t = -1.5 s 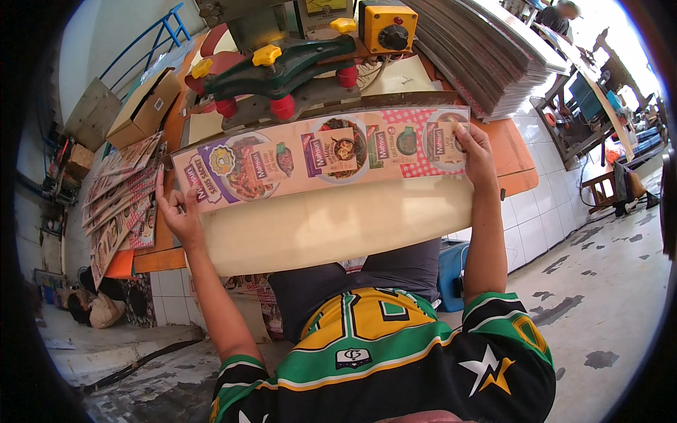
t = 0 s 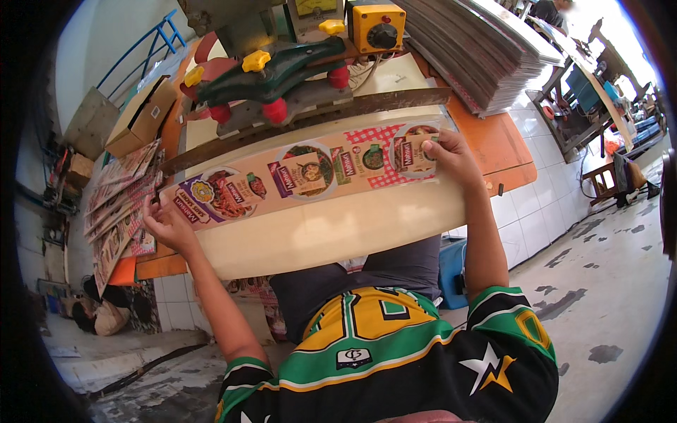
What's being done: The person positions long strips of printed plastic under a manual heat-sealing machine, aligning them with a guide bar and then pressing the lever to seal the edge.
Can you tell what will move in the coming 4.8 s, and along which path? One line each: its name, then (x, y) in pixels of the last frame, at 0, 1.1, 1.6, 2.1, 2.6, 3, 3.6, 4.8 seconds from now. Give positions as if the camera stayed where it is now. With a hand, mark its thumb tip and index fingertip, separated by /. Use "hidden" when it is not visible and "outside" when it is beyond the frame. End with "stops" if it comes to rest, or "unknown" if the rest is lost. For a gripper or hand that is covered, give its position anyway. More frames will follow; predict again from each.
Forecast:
printed strip in plastic sleeve: (305, 172) (271, 199) (268, 202) (269, 201) (252, 218) (321, 200) (474, 229) (410, 198)
thin clear plastic offcut: hidden hidden hidden hidden hidden (296, 189) (227, 295) hidden
left hand: (162, 196)/(149, 197) (398, 169)/(390, 161) (397, 170)/(388, 164) (399, 172)/(389, 168) (363, 155)/(367, 167) (135, 197)/(145, 199) (97, 298)/(101, 300) (255, 212)/(263, 218)
right hand: (426, 143)/(416, 138) (379, 186)/(373, 178) (379, 187)/(373, 180) (379, 187)/(375, 185) (375, 192)/(369, 185) (428, 172)/(421, 171) (574, 161)/(564, 153) (557, 154)/(548, 144)

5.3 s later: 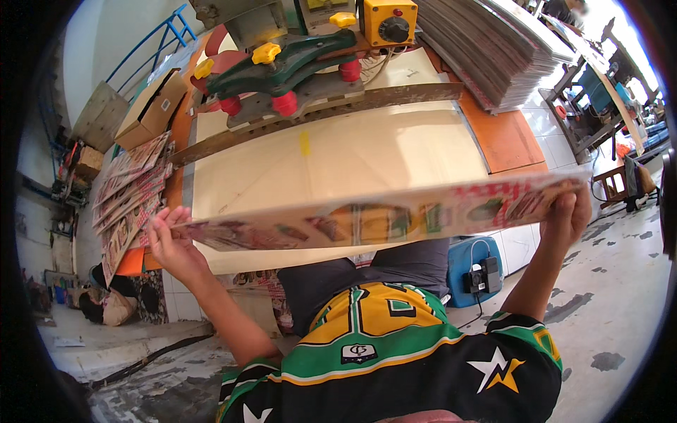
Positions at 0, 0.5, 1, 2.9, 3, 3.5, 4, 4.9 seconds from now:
printed strip in plastic sleeve: (386, 220) (409, 227) (412, 170) (274, 194) (228, 228) (121, 195) (128, 173) (126, 172)
left hand: (155, 220)/(164, 209) (140, 290)/(142, 278) (136, 396)/(146, 389) (281, 291)/(281, 247) (261, 285)/(257, 249) (113, 215)/(117, 207) (126, 187)/(130, 185) (120, 188)/(124, 186)
right hand: (569, 199)/(559, 175) (603, 199)/(595, 178) (578, 176)/(570, 159) (436, 172)/(423, 157) (377, 208)/(366, 188) (409, 188)/(406, 192) (407, 189)/(406, 193) (405, 193)/(402, 195)

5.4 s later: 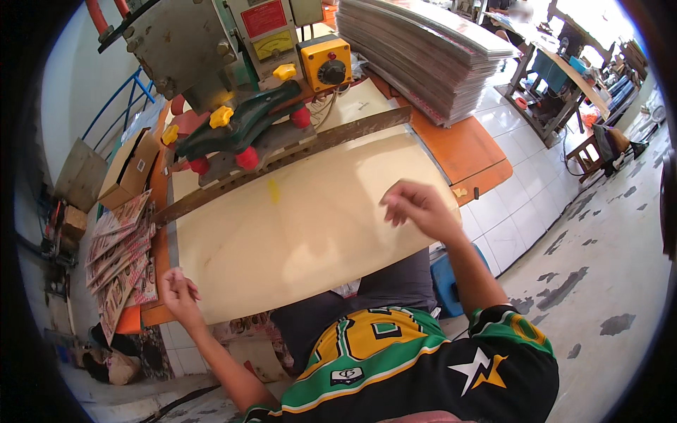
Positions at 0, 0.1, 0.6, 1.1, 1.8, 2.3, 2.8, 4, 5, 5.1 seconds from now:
printed strip in plastic sleeve: hidden hidden (437, 17) (437, 17) (439, 15) (452, 17) (481, 39) (372, 231) (349, 260) (351, 262)
left hand: (176, 272)/(179, 271) (192, 272)/(198, 274) (201, 274)/(206, 277) (202, 274)/(207, 277) (203, 274)/(208, 278) (203, 276)/(208, 278) (204, 273)/(208, 277) (197, 305)/(210, 265) (176, 296)/(184, 293) (179, 296)/(187, 295)
right hand: (391, 200)/(386, 205) (431, 155)/(423, 160) (525, 48)/(524, 52) (517, 47)/(521, 53) (514, 35)/(524, 53) (534, 41)/(528, 48) (585, 104)/(568, 97) (531, 154)/(517, 138) (478, 156)/(466, 153) (477, 155)/(466, 158)

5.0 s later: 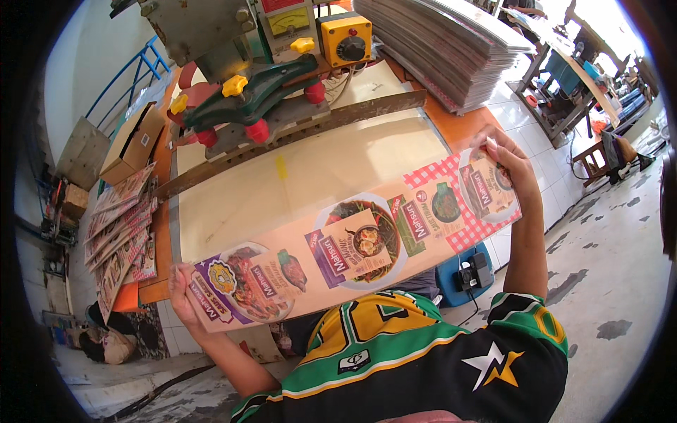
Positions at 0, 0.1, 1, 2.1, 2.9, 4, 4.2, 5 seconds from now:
printed strip in plastic sleeve: (354, 241) (356, 243) (323, 206) (305, 169) stops
left hand: (176, 273)/(184, 270) (178, 273)/(187, 273) (173, 259)/(172, 256) (196, 205)/(195, 197) stops
right hand: (492, 145)/(480, 141) (491, 144)/(479, 145) (458, 150)/(454, 152) (408, 131)/(406, 127) stops

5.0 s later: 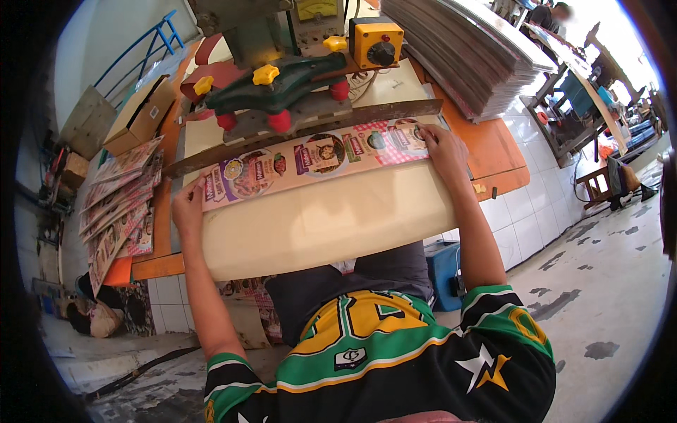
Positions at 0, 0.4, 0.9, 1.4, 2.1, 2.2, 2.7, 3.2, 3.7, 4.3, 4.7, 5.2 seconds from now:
left hand: (201, 181)/(199, 178) (207, 206)/(203, 196) (211, 211)/(206, 199) (211, 210)/(206, 200) (211, 211)/(206, 200) (211, 210)/(206, 199) (211, 211)/(205, 199) (211, 211)/(205, 199) (210, 211)/(205, 199) (206, 206)/(200, 190) (205, 186)/(201, 173) (205, 186)/(202, 173)

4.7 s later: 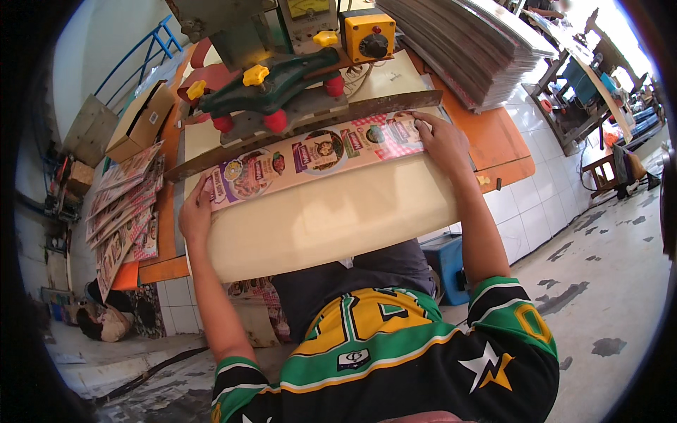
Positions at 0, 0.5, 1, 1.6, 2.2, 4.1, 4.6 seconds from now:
left hand: (207, 188)/(203, 176) (207, 188)/(204, 175) (207, 189)/(204, 176) (206, 190)/(204, 175) (207, 187)/(191, 182) (204, 193)/(194, 181) (192, 193)/(173, 181)
right hand: (421, 123)/(418, 116) (421, 123)/(419, 117) (422, 124)/(420, 119) (423, 125)/(420, 119) (423, 125)/(428, 110) (448, 119)/(436, 110) (446, 122)/(433, 115)

